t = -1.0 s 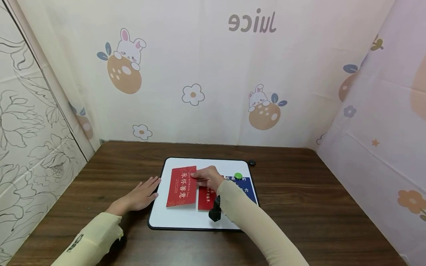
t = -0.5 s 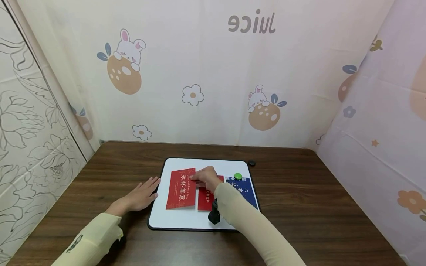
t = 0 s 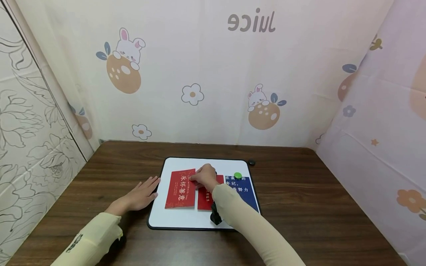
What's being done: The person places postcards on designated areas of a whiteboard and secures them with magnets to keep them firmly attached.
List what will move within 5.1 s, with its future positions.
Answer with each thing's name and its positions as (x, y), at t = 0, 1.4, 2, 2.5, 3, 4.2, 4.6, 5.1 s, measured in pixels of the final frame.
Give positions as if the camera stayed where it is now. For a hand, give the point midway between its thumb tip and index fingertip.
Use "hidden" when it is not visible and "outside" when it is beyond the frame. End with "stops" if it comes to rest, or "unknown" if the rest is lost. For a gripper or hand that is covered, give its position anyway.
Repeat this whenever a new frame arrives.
right hand: (198, 177) (197, 179) (198, 178) (205, 170) (215, 163) (248, 153) (256, 153) (260, 159)

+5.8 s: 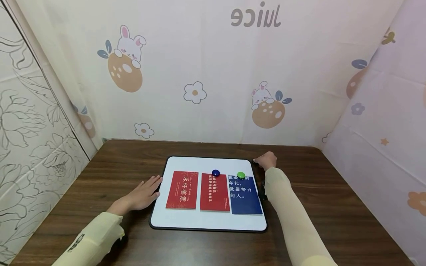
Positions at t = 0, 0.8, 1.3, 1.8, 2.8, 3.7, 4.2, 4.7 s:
black round magnet: (256, 163) (257, 161) (256, 160) (255, 160) (245, 159) (229, 160) (221, 160) (214, 161)
right hand: (263, 162) (265, 161) (266, 159) (263, 158) (254, 157) (238, 158) (230, 159) (223, 159)

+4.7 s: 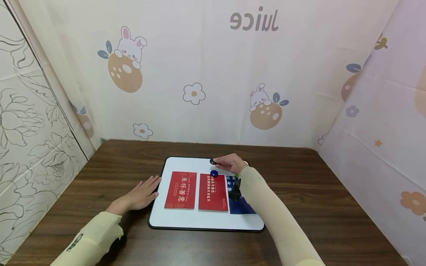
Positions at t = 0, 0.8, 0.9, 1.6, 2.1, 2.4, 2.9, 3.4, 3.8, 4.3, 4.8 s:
black round magnet: (213, 161) (203, 164) (202, 164) (192, 166) (188, 168) (187, 170) (186, 171) (186, 172) (186, 172) (186, 172) hidden
right hand: (221, 160) (211, 161) (210, 161) (200, 163) (195, 165) (193, 167) stops

